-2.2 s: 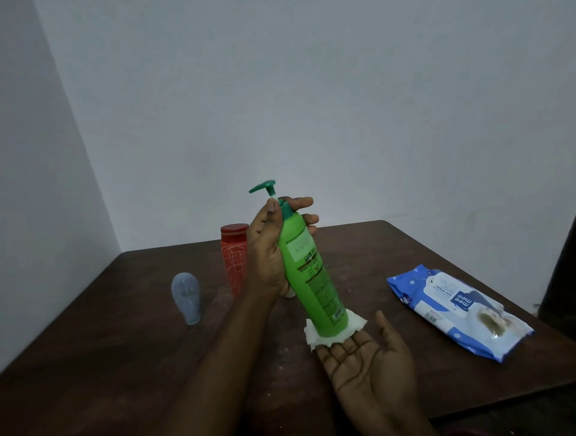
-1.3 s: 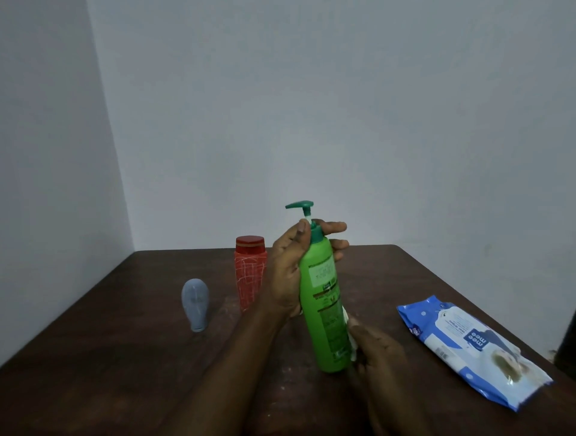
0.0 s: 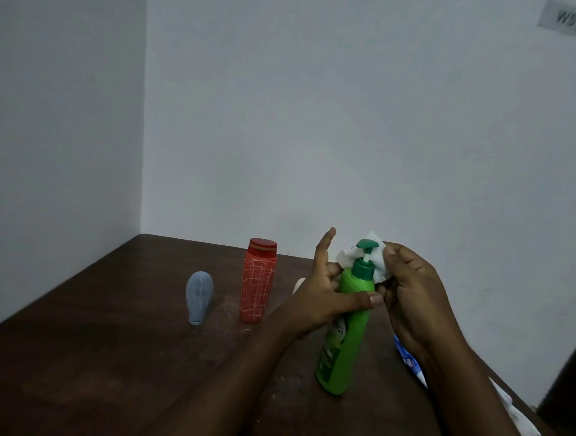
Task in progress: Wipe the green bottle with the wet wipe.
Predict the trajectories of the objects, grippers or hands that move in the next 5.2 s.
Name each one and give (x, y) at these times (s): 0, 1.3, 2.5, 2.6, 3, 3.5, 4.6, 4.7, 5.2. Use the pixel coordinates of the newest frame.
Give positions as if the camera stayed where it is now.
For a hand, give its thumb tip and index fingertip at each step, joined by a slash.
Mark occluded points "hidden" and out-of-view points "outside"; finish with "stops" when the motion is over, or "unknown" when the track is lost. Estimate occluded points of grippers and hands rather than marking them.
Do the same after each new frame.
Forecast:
white wet wipe: (375, 257) (394, 287) (383, 240) (380, 251) (463, 263) (381, 285) (369, 338) (367, 345) (367, 380)
left hand: (372, 300)/(333, 231) (383, 305)/(346, 234) (382, 306)/(352, 239) (383, 306)/(354, 240) (381, 308)/(357, 239) (375, 306)/(376, 266) (371, 288)/(370, 275) (371, 289)/(370, 278) (363, 283)/(357, 275)
right hand: (389, 251)/(368, 246) (403, 286)/(388, 280) (406, 248)/(388, 235) (403, 253)/(387, 242) (502, 263)/(481, 252) (388, 304)/(385, 281) (355, 347)/(363, 334) (352, 353)/(358, 337) (356, 375)/(364, 386)

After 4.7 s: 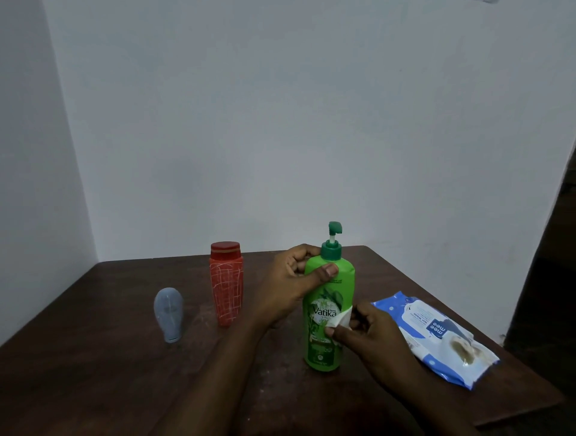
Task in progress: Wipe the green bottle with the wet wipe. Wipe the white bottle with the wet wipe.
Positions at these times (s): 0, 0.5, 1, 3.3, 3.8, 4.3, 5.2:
green pump shampoo bottle: (327, 307) (319, 308) (311, 319) (340, 261) (337, 266) (329, 254) (329, 254)
white wet wipe: (340, 320) (346, 352) (314, 270) hidden hidden hidden (388, 347)
left hand: (333, 268)/(331, 257) (325, 264)/(319, 257) (309, 249)/(321, 257) (329, 218)/(331, 214) (326, 225)/(327, 217) (309, 206)/(300, 201) (289, 303)/(254, 277)
right hand: (327, 331)/(332, 315) (335, 350)/(344, 359) (328, 293)/(315, 260) unknown

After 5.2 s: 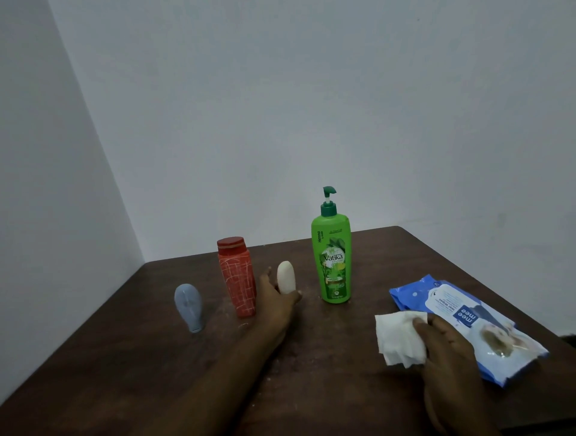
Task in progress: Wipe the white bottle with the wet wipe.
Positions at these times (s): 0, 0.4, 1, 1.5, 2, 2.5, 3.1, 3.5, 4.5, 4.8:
white wet wipe: (400, 338) (393, 344) (316, 235) (299, 241) (301, 255) (299, 261) (303, 256) (284, 259) (290, 252) (304, 255)
small white squeeze bottle: (286, 279) (294, 272) (286, 259) (286, 263) (287, 261) (289, 263) (290, 260) (284, 237) (285, 239) (289, 253)
left hand: (302, 293)/(268, 268) (294, 266)/(301, 269) (271, 255)/(304, 265) (281, 255)/(302, 258) (283, 255)/(301, 256) (288, 264)/(302, 256) (288, 267)/(304, 250) (281, 262)/(292, 246) stops
right hand: (414, 320)/(403, 322) (397, 324)/(392, 318) (328, 230)/(325, 219) (304, 269)/(290, 248) (308, 262)/(299, 242) (307, 263)/(296, 245) (310, 258)/(301, 238) (294, 282)/(281, 267) (302, 265)/(290, 244) (312, 254)/(305, 235)

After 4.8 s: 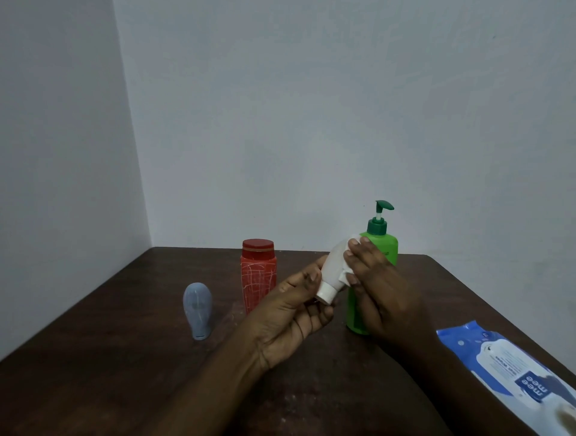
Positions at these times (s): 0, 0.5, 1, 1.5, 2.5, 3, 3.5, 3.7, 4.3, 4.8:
white wet wipe: (346, 275) (330, 266) (342, 271) (354, 265) (333, 263) (338, 270) (334, 265) (325, 270) (347, 276) (331, 262)
small white squeeze bottle: (334, 271) (335, 248) (337, 270) (346, 277) (342, 243) (344, 257) (345, 247) (338, 244) (335, 269) (324, 276)
left hand: (322, 276)/(335, 264) (316, 277)/(331, 262) (329, 290)/(338, 275) (334, 297)/(341, 281) (318, 274)/(333, 259) (329, 287)/(344, 273) (329, 280)/(333, 263) (323, 270)/(330, 263) (333, 298)/(329, 269) (332, 277)/(332, 266)
right hand: (356, 277)/(350, 252) (333, 299)/(322, 274) (352, 283)/(344, 255) (365, 276)/(357, 248) (339, 296)/(325, 273) (352, 286)/(339, 261) (341, 294)/(329, 272) (331, 302)/(320, 279) (356, 280)/(346, 257) (339, 289)/(327, 265)

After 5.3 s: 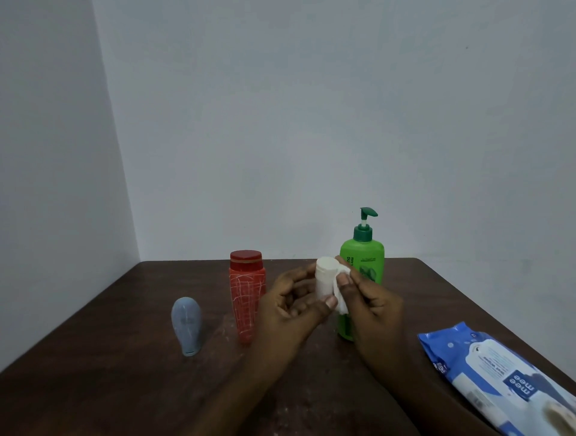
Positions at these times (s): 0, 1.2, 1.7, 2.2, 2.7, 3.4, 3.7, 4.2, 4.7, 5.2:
white wet wipe: (340, 288) (347, 287) (343, 288) (348, 287) (352, 285) (330, 283) (327, 302) (331, 295) (333, 285) (352, 273)
small white squeeze bottle: (326, 279) (329, 281) (317, 296) (333, 291) (317, 291) (322, 295) (312, 297) (314, 288) (313, 277) (309, 270)
left hand: (331, 301)/(317, 267) (318, 296)/(316, 287) (312, 282)/(307, 295) (329, 309)/(329, 301) (314, 286)/(322, 288) (315, 293)/(307, 295) (307, 281)/(303, 270) (302, 282)/(300, 260) (294, 269)/(290, 253) (275, 256)/(276, 245)
right hand: (342, 277)/(339, 262) (358, 270)/(343, 262) (346, 276)/(338, 266) (352, 273)/(344, 267) (361, 265)/(350, 262) (327, 289)/(324, 269) (316, 307)/(309, 285) (320, 301)/(313, 277) (326, 294)/(323, 272) (352, 269)/(341, 265)

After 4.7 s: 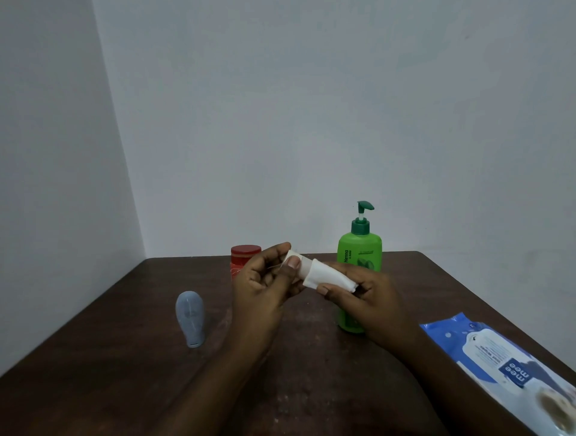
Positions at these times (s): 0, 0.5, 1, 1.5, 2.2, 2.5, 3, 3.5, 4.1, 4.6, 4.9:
white wet wipe: (329, 277) (348, 265) (337, 286) (369, 249) (373, 254) (344, 274) (395, 248) (319, 283) (326, 276) (389, 266) (379, 269)
small white squeeze bottle: (311, 270) (306, 263) (323, 260) (322, 255) (337, 276) (325, 282) (331, 266) (320, 259) (313, 262) (313, 290) (316, 301)
left hand: (292, 262)/(288, 247) (273, 249)/(274, 239) (316, 278)/(299, 275) (306, 270)/(296, 280) (317, 293)/(310, 281) (317, 294)/(308, 280) (318, 281)/(297, 289) (307, 271)/(312, 274) (308, 274)/(324, 276) (313, 306)/(309, 292) (316, 315)/(312, 303)
right hand: (323, 286)/(320, 265) (348, 261)/(338, 257) (342, 270)/(324, 262) (380, 246)/(363, 238) (387, 250)/(375, 246) (350, 278)/(332, 262) (408, 247)/(393, 235) (335, 294)/(315, 279) (335, 287)/(325, 259) (404, 258)/(383, 255) (391, 261)/(376, 258)

